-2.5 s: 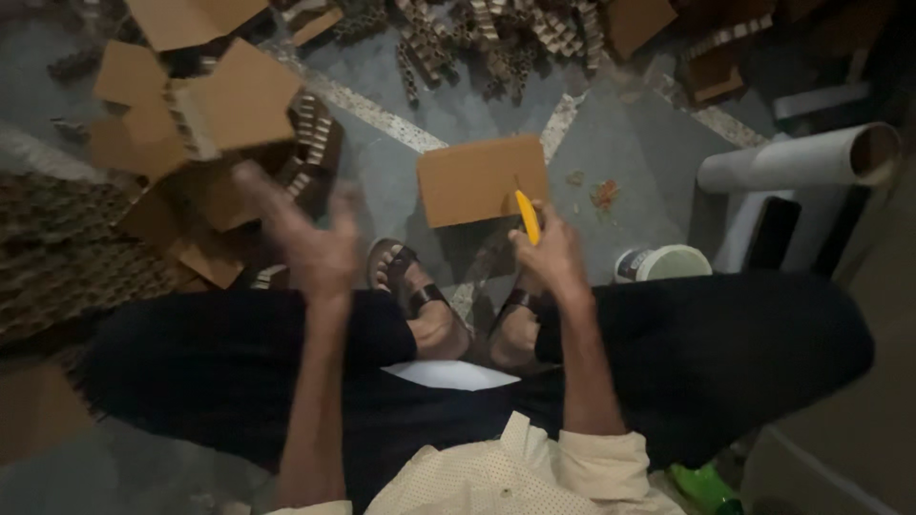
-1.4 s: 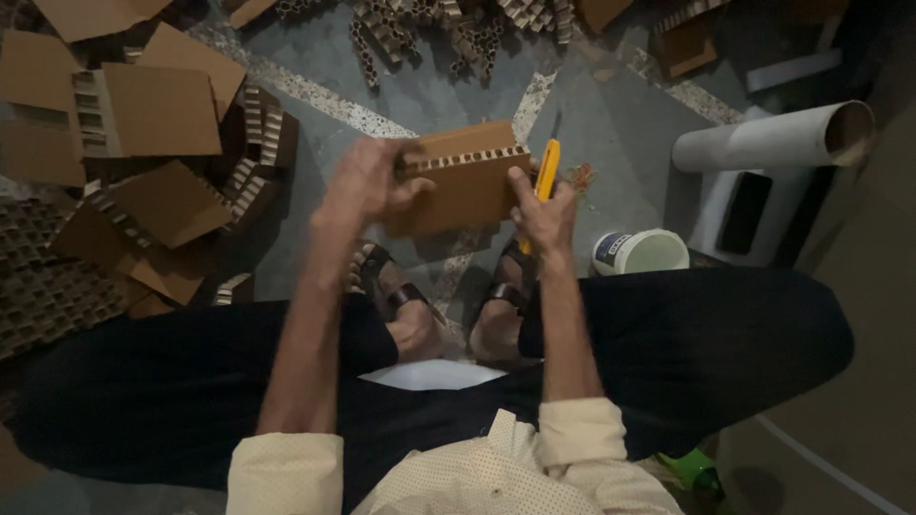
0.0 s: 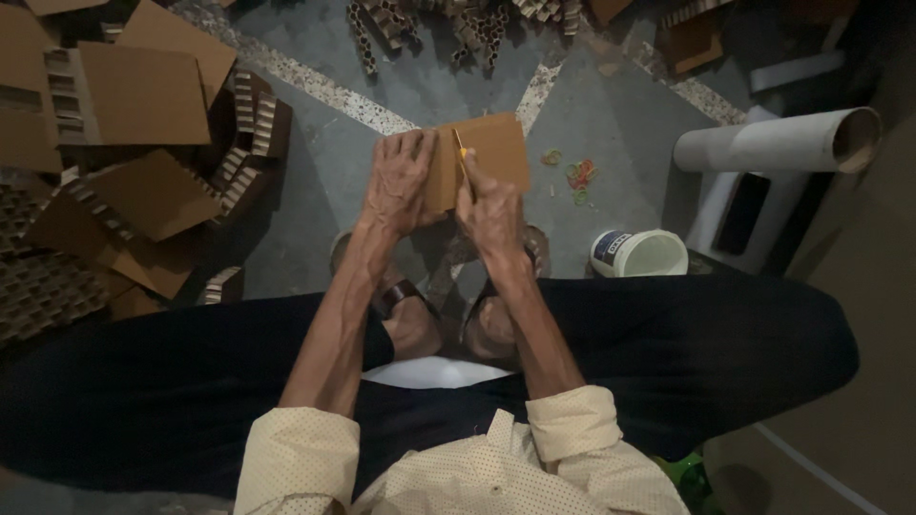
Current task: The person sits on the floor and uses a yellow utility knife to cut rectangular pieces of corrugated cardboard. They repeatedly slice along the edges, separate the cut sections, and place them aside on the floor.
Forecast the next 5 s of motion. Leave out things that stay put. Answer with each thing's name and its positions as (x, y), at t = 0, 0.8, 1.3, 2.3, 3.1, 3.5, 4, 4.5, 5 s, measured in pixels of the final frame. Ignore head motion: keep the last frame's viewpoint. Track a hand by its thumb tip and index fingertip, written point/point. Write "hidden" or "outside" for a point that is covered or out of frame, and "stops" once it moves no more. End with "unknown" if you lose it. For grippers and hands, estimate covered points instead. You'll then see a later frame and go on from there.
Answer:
yellow utility knife: (465, 160) (483, 258) (480, 185) (474, 161) (477, 186) (482, 220) (491, 217) (479, 171) (473, 168)
left hand: (439, 211)/(431, 131) (441, 220)/(430, 125) (446, 209)/(453, 150) stops
right hand: (469, 177)/(468, 150) (481, 262)/(490, 226) (478, 191)/(484, 153) (477, 176)/(479, 142) (484, 213)/(483, 177) (487, 244)/(488, 209) (490, 228)/(495, 191) (481, 182)/(481, 145) (480, 181)/(473, 166)

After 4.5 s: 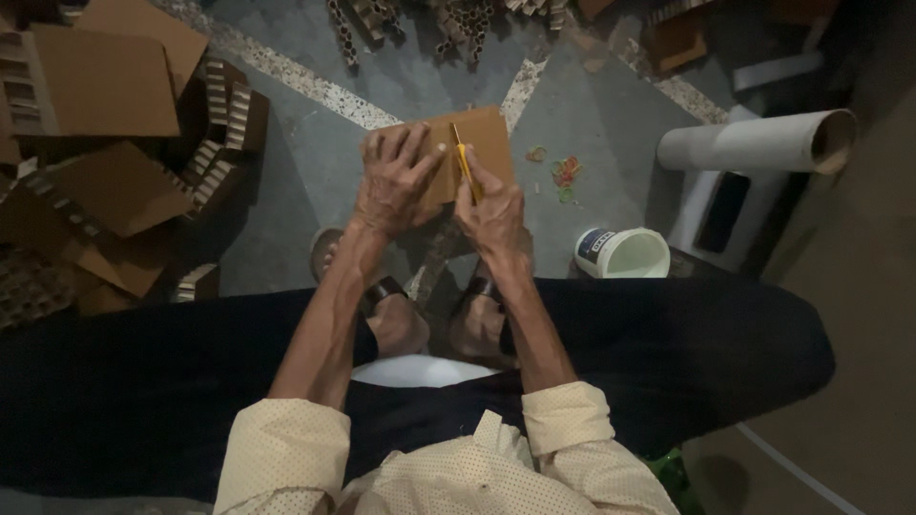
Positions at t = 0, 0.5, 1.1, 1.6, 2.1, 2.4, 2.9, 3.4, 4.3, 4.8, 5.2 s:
yellow utility knife: (467, 169) (461, 166) (470, 245) (557, 237) (542, 238) (500, 252) (569, 191) (522, 198) (442, 160) (441, 157) (455, 227)
rectangular honeycomb cardboard piece: (441, 166) (440, 161) (442, 162) (469, 202) (430, 263) (437, 257) (434, 242) (66, 104) outside stops
rectangular honeycomb cardboard piece: hidden hidden hidden (450, 175) (450, 175) (450, 175) (450, 175) (450, 175) (435, 157) stops
left hand: (434, 205)/(439, 149) (432, 213)/(440, 149) (430, 189)/(436, 151) (476, 254)/(443, 163) (450, 233)/(427, 235) (457, 246)/(442, 237) (427, 251)/(416, 219) (79, 148)/(23, 153) (411, 197)/(405, 125) (414, 189)/(409, 120) (414, 188)/(408, 121)
right hand: (469, 181)/(469, 144) (468, 179)/(461, 164) (468, 253)/(475, 228) (535, 213)/(528, 218) (501, 229)/(497, 229) (465, 250)/(476, 228) (541, 194)/(540, 210) (509, 161)/(489, 177) (450, 171)/(448, 141) (446, 149)/(430, 159) (456, 245)/(455, 216)

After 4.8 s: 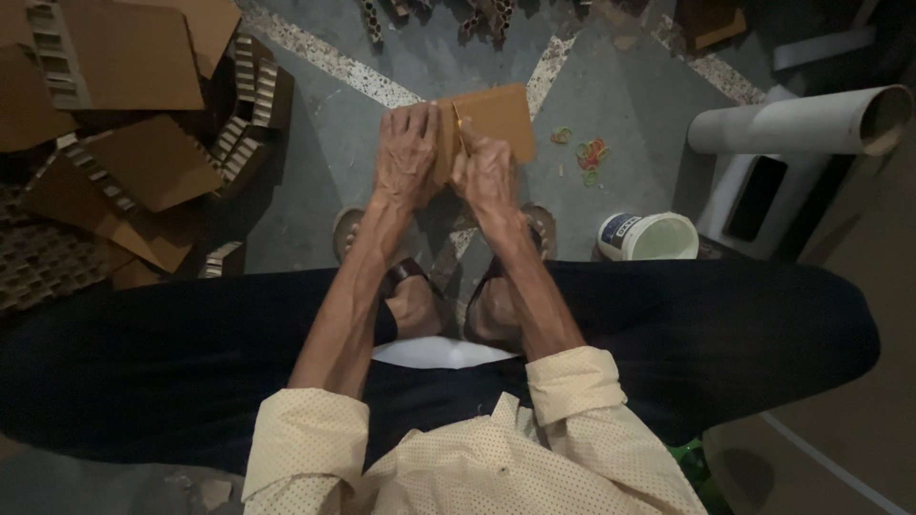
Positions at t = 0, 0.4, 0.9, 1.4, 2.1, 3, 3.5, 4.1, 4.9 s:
yellow utility knife: (462, 140) (475, 213) (557, 129) (533, 140) (493, 137) (473, 143) (475, 141) (471, 129) (487, 184)
left hand: (433, 174)/(429, 103) (434, 173)/(429, 103) (428, 143)/(366, 120) (417, 126)/(404, 124) (459, 198)/(449, 115) (443, 175)/(453, 122) (440, 174)/(454, 122) (435, 176)/(455, 120) (450, 183)/(457, 124)
right hand: (467, 133)/(451, 142) (476, 231)/(475, 202) (522, 126)/(548, 128) (500, 136)/(502, 145) (497, 149)/(505, 124) (475, 163)/(478, 133) (477, 161)/(480, 130) (472, 146)/(471, 116) (487, 208)/(486, 181)

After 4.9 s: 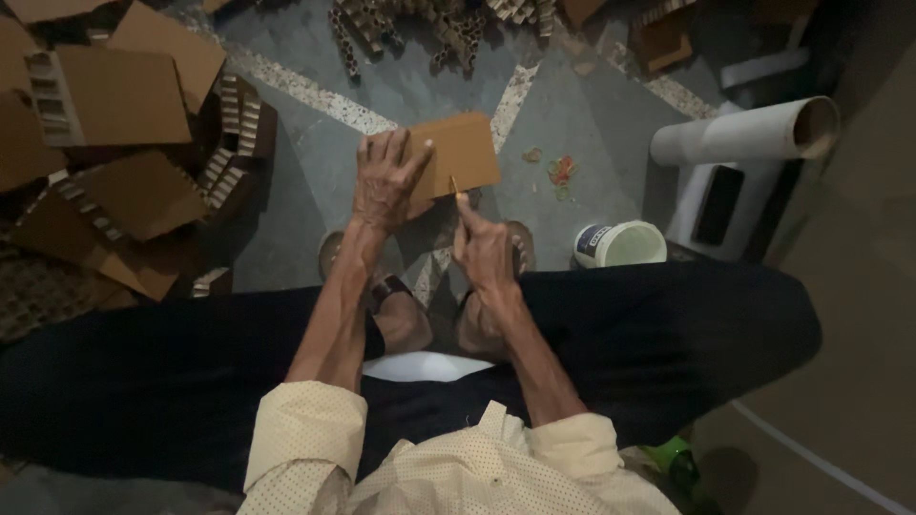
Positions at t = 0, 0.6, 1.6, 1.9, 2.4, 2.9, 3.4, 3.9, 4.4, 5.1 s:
yellow utility knife: (459, 200) (464, 209) (452, 177) (457, 223) (539, 206) (513, 217) (496, 214) (509, 200) (500, 196) (437, 166)
rectangular honeycomb cardboard piece: (432, 162) (430, 165) (431, 163) (429, 167) (449, 169) (445, 217) (443, 234) (403, 212) (126, 157) (149, 194)
rectangular honeycomb cardboard piece: hidden hidden hidden hidden (450, 179) (450, 179) (450, 179) (450, 179) (450, 179) (423, 160)
left hand: (426, 201)/(428, 146) (428, 201)/(428, 149) (429, 203)/(429, 148) (430, 196)/(429, 149) (441, 211)/(433, 141) (448, 194)/(430, 192) (457, 227)/(447, 206) (380, 228)/(360, 184) (229, 173)/(98, 186) (404, 203)/(395, 130)
right hand: (461, 223)/(459, 198) (466, 217)/(467, 196) (457, 190)/(451, 171) (458, 236)/(459, 208) (510, 196)/(528, 197) (507, 189)/(494, 202) (461, 211)/(475, 194) (507, 187)/(518, 191) (480, 182)/(490, 174) (440, 174)/(440, 148)

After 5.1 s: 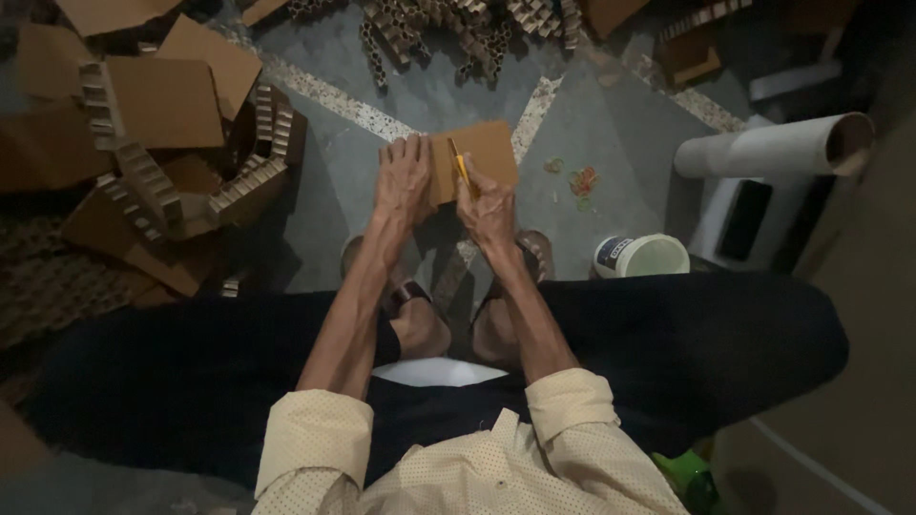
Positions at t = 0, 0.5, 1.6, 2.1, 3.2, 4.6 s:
yellow utility knife: (462, 172) (455, 156) (472, 181) (468, 173) (466, 158) (483, 235)
left hand: (427, 208)/(422, 136) (429, 210)/(422, 133) (452, 207)/(447, 142) (444, 200)/(445, 146) (443, 188)/(445, 144) (452, 201)/(447, 147)
right hand: (465, 180)/(467, 154) (460, 154)/(454, 171) (474, 185)/(476, 151) (470, 182)/(470, 149) (469, 167)/(462, 139) (484, 233)/(483, 219)

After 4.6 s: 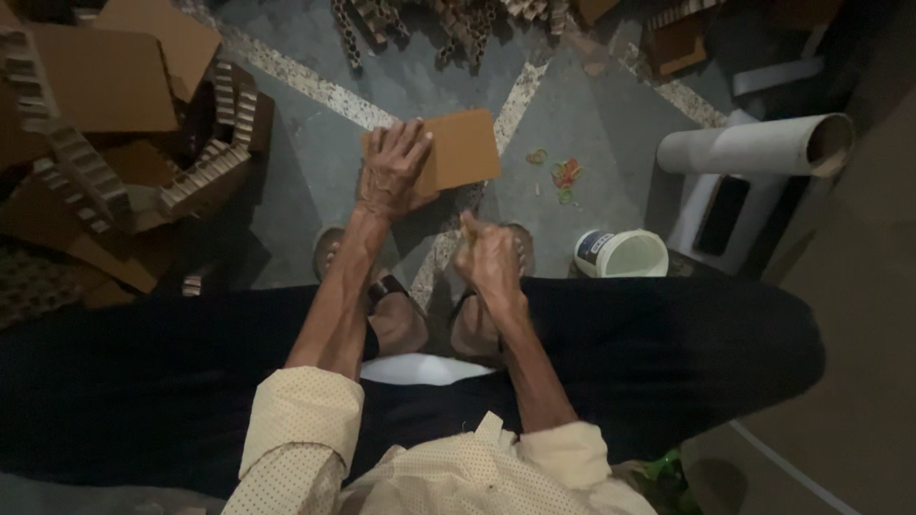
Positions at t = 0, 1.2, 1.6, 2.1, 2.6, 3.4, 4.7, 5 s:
yellow utility knife: (467, 229) (457, 157) (461, 219) (536, 204) (522, 209) (512, 202) (438, 148) (435, 145)
rectangular honeycomb cardboard piece: (431, 154) (438, 163) (437, 159) (455, 169) (429, 218) (403, 203) (111, 126) (111, 126)
left hand: (435, 193)/(430, 136) (427, 186)/(432, 140) (433, 194)/(431, 141) (460, 226)/(443, 145) (447, 195)/(424, 197) (379, 215)/(367, 180) (399, 186)/(397, 125) (404, 194)/(398, 131)
right hand: (467, 227)/(467, 213) (464, 160)/(461, 170) (461, 228)/(464, 196) (515, 187)/(525, 202) (491, 196)/(494, 213) (494, 189)/(512, 210) (443, 160)/(442, 136) (441, 155)/(437, 131)

